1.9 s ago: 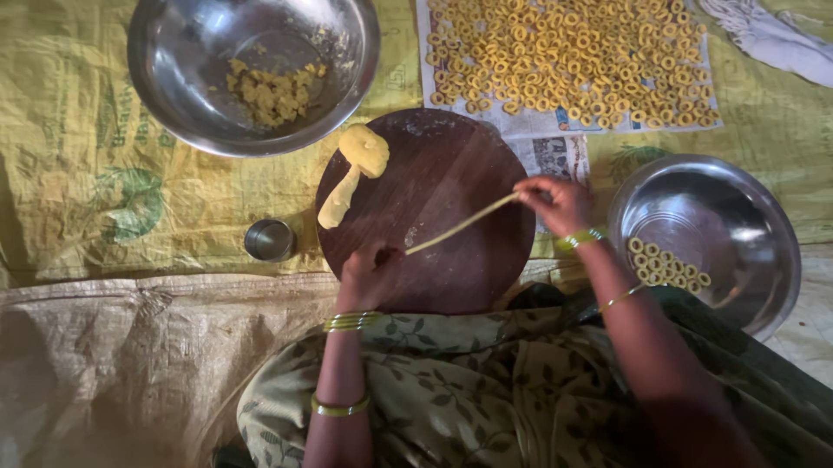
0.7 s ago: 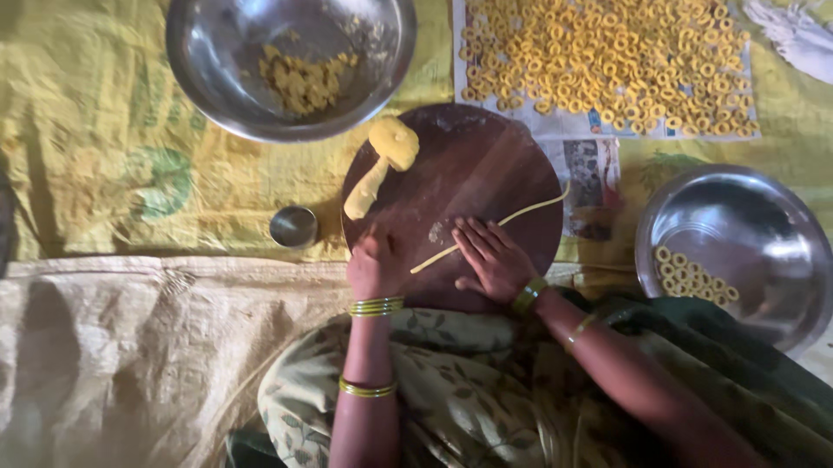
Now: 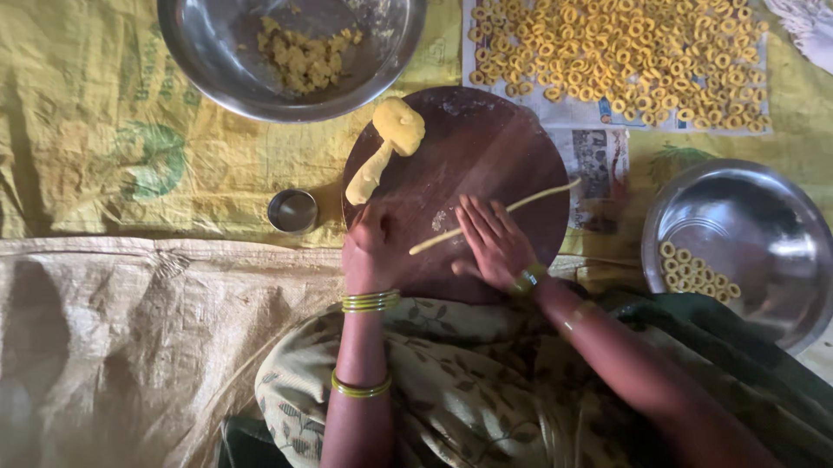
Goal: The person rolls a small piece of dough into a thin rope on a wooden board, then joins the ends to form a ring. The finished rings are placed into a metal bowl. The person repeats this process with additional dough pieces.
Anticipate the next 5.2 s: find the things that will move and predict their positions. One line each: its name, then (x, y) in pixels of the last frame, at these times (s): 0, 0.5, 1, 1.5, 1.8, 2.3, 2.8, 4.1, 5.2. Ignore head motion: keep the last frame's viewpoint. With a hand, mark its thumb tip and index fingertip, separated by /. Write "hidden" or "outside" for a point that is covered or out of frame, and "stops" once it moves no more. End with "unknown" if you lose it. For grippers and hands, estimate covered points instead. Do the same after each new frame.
thin yellow dough rope: (495, 214) (491, 208) (494, 233) (497, 226) (491, 217) (491, 233) stops
right hand: (451, 267)/(462, 208) (446, 242)/(455, 186) (453, 296)/(451, 242) (448, 294)/(442, 242) (428, 269)/(426, 214) (436, 306)/(424, 252) (434, 284)/(413, 250) (431, 298)/(410, 259) (402, 284)/(402, 249)

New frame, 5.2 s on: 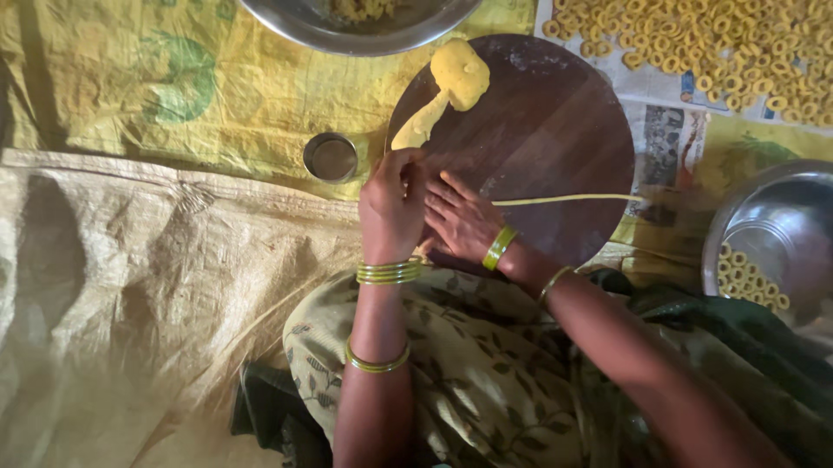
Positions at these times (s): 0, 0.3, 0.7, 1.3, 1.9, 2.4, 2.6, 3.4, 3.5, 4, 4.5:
thin yellow dough rope: (531, 200) (531, 213) (530, 211) (531, 213) (544, 188) (538, 195) (541, 196) (551, 196) (547, 192) (557, 208) (571, 183)
right hand: (424, 244)/(428, 207) (424, 247)/(416, 204) (420, 250)/(413, 209) (437, 248)/(427, 206) (442, 212)/(446, 158) (430, 225)/(433, 171) (423, 240)/(425, 185) (454, 218)/(456, 164) (459, 204)/(464, 153) (532, 217)/(555, 165) (476, 208)/(483, 149)

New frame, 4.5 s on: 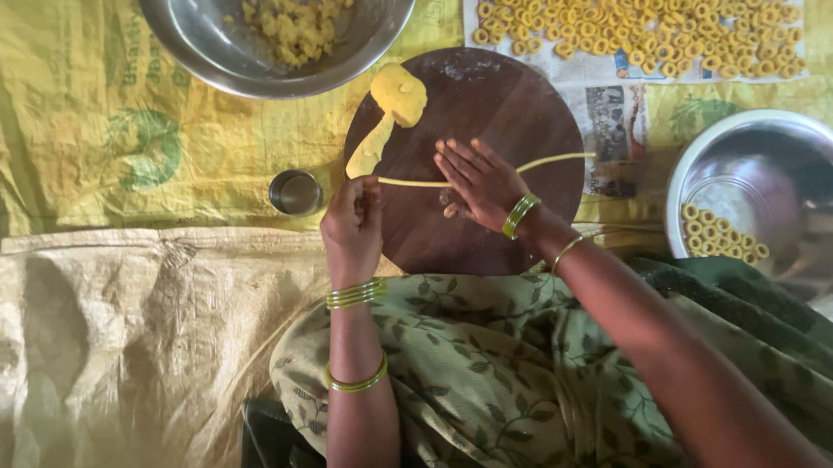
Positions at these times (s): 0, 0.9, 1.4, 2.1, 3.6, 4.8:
thin yellow dough rope: (484, 179) (478, 174) (471, 145) (492, 194) (476, 178) (476, 178)
left hand: (374, 193)/(373, 181) (375, 188)/(373, 177) (373, 185)/(372, 173) (382, 196)/(379, 191) (450, 280)/(444, 261) outside
right hand: (445, 214)/(441, 158) (506, 155)/(520, 99) (458, 172)/(474, 116) (461, 268)/(470, 216) outside/(774, 192) (819, 443)/(671, 205)

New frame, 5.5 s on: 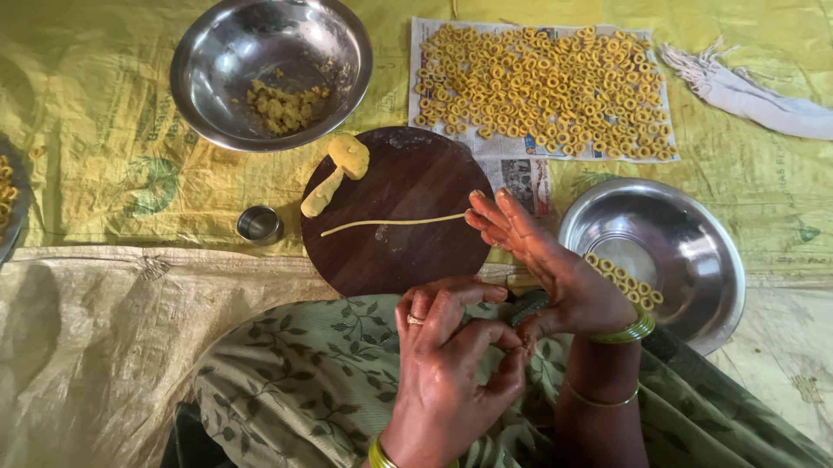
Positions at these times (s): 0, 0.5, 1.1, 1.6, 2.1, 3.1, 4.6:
left hand: (508, 358)/(506, 345) (498, 348)/(498, 324) (441, 303)/(424, 270) (565, 378)/(567, 344) (521, 327)/(520, 306) (511, 327)/(496, 319) (442, 246)/(429, 237)
right hand: (532, 345)/(504, 190) (518, 336)/(501, 192) (655, 314)/(539, 183) (580, 346)/(491, 197) (529, 321)/(515, 169) (504, 314)/(510, 177) (470, 237)/(520, 151)

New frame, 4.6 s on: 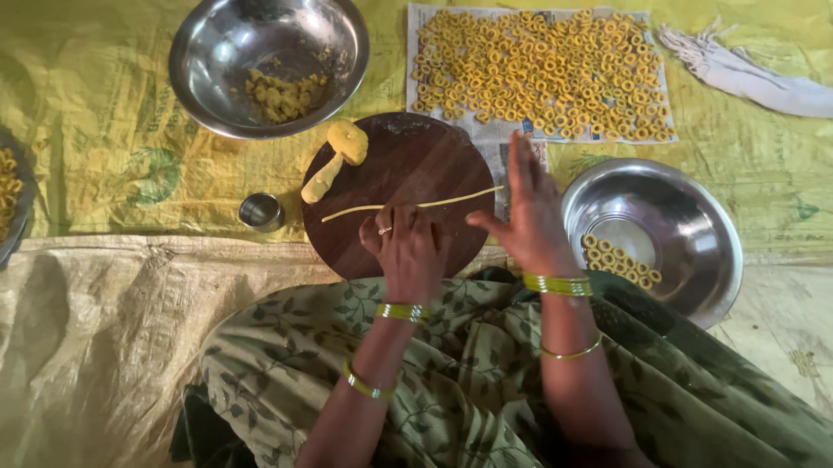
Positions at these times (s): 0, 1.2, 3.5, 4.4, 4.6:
left hand: (441, 225)/(428, 216) (546, 324)/(551, 314) (479, 401)/(476, 407) (499, 398)/(500, 403) (493, 397)/(496, 402)
right hand: (469, 216)/(519, 127) (569, 199)/(693, 112) (557, 63)/(587, 49) (490, 251)/(501, 236) (500, 236)/(507, 230)

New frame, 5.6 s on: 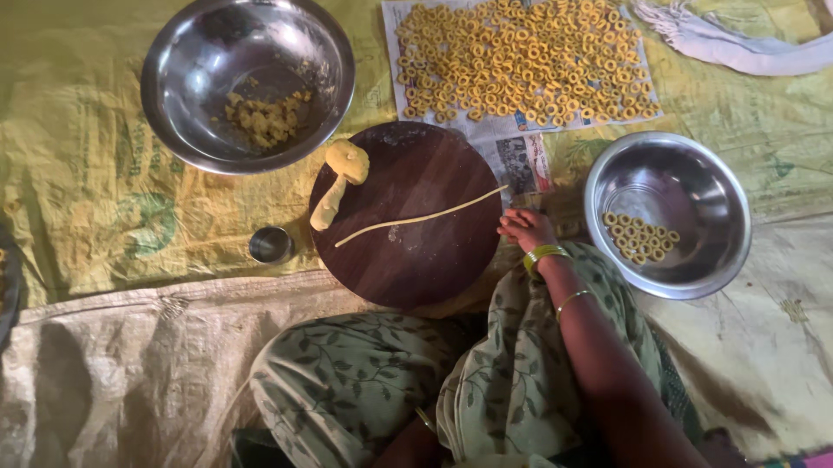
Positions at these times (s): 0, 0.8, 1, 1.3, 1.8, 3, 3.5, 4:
thin yellow dough rope: (422, 218) (422, 218) (422, 218) (422, 218) (412, 218) (414, 221) (383, 235) (412, 227)
left hand: (508, 380)/(512, 383) (355, 283)/(339, 267) (335, 267)/(322, 242) (328, 256)/(314, 232) (333, 258)/(322, 247) (335, 259)/(331, 257) (294, 262)/(290, 262) (377, 257)/(366, 243)

